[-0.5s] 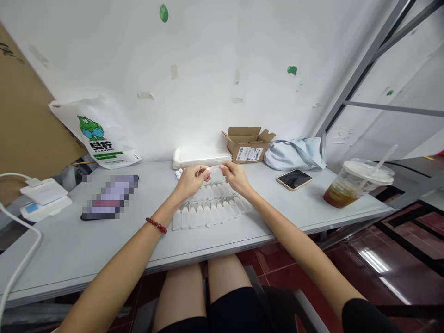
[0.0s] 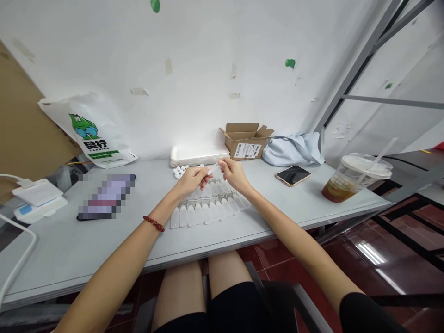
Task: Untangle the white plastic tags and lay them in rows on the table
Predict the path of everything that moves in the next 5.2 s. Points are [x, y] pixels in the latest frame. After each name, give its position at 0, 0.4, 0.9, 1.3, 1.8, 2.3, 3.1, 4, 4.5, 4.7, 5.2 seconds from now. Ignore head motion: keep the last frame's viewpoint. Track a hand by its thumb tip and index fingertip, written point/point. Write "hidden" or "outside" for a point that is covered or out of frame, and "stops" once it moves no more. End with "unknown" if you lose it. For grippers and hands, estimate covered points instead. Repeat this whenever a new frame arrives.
small translucent plastic bottle: [216, 167] [213, 167] [235, 158] [235, 162] [235, 161] [236, 163] hidden hidden hidden hidden hidden
small white cap: [210, 171] [206, 168] [229, 156] [229, 162] [228, 161] [230, 164] hidden hidden hidden hidden hidden
small translucent plastic bottle: hidden hidden [236, 183] [236, 183] [236, 183] [238, 182] [220, 172] [215, 172] stops
small white cap: hidden hidden hidden hidden hidden [196, 169] [208, 171] stops
left hand: [213, 166]/[210, 179] [214, 171]/[206, 177] [191, 176]/[192, 176] [194, 177]/[195, 176] [195, 178]/[195, 178] [198, 172]/[198, 172] [212, 171]/[209, 175] [213, 172]/[209, 174] [212, 171]/[209, 174] stops
right hand: [218, 159]/[218, 168] [217, 159]/[218, 170] [235, 158]/[236, 157] [237, 164]/[237, 161] [240, 163]/[236, 155] [236, 181]/[241, 182] [215, 173]/[219, 170] [213, 175]/[213, 170] stops

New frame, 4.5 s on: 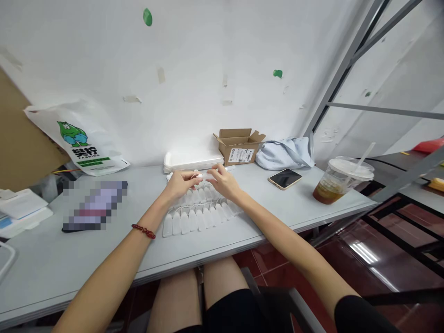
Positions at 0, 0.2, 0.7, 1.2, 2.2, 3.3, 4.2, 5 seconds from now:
small translucent plastic bottle: [208, 176] [208, 175] [209, 176] [209, 174] [211, 175] [215, 171] [231, 171] [230, 170]
small white cap: [201, 176] [201, 175] [201, 177] [201, 174] [203, 175] [207, 170] [224, 171] [224, 170]
left hand: [206, 177]/[203, 180] [206, 175]/[204, 178] [206, 174]/[203, 178] [205, 170]/[202, 180] [207, 174]/[205, 182] [199, 170]/[199, 177] [185, 182]/[187, 182] [188, 183]/[189, 183]
right hand: [207, 179]/[206, 174] [207, 177]/[206, 173] [206, 178]/[206, 174] [206, 176]/[209, 174] [208, 176]/[210, 174] [214, 172]/[213, 169] [231, 173]/[229, 169] [229, 172]/[229, 173]

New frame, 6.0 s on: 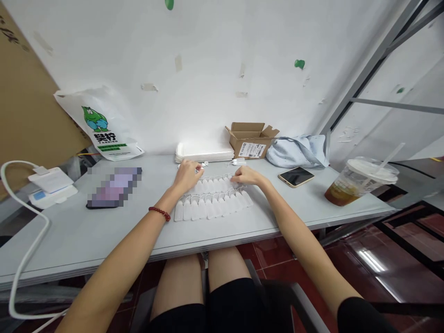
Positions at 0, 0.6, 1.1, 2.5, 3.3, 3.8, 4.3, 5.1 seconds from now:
small translucent plastic bottle: [234, 182] [224, 167] [222, 166] stops
small white cap: [203, 166] [213, 164] [213, 162] [212, 165] stops
left hand: [202, 169]/[204, 171] [214, 164]/[214, 164] [214, 163]/[213, 161] [215, 162]/[213, 170] [218, 161]/[213, 174] [218, 160]/[215, 174] [218, 162]/[216, 172] [218, 163]/[214, 175]
right hand: [233, 179]/[239, 184] [224, 169]/[227, 169] [221, 169]/[223, 167] [220, 165]/[222, 165] [222, 164]/[223, 164] [221, 163]/[221, 165] stops

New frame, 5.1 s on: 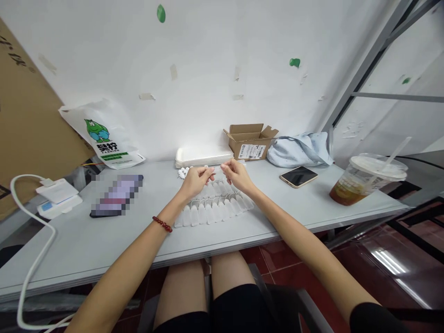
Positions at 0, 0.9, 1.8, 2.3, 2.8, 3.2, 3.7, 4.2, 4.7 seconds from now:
small translucent plastic bottle: [219, 169] [239, 163] [240, 166] [241, 165] hidden hidden hidden hidden hidden
small white cap: [212, 170] [232, 161] [234, 167] [235, 166] hidden hidden hidden hidden hidden
small translucent plastic bottle: hidden [228, 186] [228, 186] [228, 186] [228, 186] [230, 187] [227, 177] [219, 177] [221, 179]
small white cap: hidden hidden hidden hidden hidden [193, 170] [210, 172] stops
left hand: [216, 167]/[213, 180] [183, 169]/[184, 173] [184, 181]/[185, 183] [180, 181]/[180, 183] unknown
right hand: [219, 164]/[224, 169] [237, 164]/[241, 161] [248, 169]/[242, 168] [241, 170]/[237, 172] [233, 181]/[231, 184] [228, 183]/[236, 186] [227, 176]/[232, 181] [221, 180]/[222, 184] [221, 176]/[219, 183]

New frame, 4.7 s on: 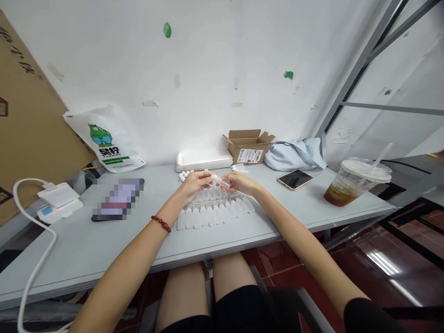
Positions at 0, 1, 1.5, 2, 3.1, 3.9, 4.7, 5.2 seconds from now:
small translucent plastic bottle: [221, 182] [218, 177] [218, 177] [219, 176] stops
left hand: [216, 178]/[216, 177] [215, 174]/[213, 174] [216, 174]/[213, 175] [216, 176]/[213, 176] [216, 177]/[212, 176] [214, 170]/[212, 178] stops
right hand: [222, 179]/[220, 186] [224, 178]/[224, 180] [224, 177]/[225, 182] [223, 172]/[229, 182] [224, 169]/[229, 181] [223, 177]/[224, 173] [225, 170]/[226, 173] [223, 173]/[223, 170]

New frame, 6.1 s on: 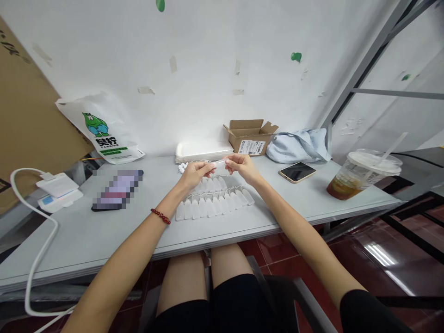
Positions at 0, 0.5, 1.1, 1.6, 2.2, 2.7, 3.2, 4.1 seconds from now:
small translucent plastic bottle: [220, 164] [221, 163] [220, 167] [230, 158] [241, 164] [242, 164] [242, 165] hidden
small white cap: [213, 166] [214, 165] [215, 170] [224, 159] [234, 165] [236, 164] [237, 166] hidden
left hand: [216, 164]/[215, 171] [219, 164]/[217, 170] [221, 170]/[214, 176] [201, 166]/[201, 168] [188, 173]/[189, 174] [186, 174]/[188, 176] [186, 175]/[185, 178] [206, 172]/[204, 172]
right hand: [225, 161]/[224, 162] [226, 158]/[226, 162] [223, 159]/[226, 167] [232, 151]/[236, 160] [246, 163]/[248, 163] [244, 164]/[247, 164] [246, 162]/[249, 158] [225, 177]/[230, 180]

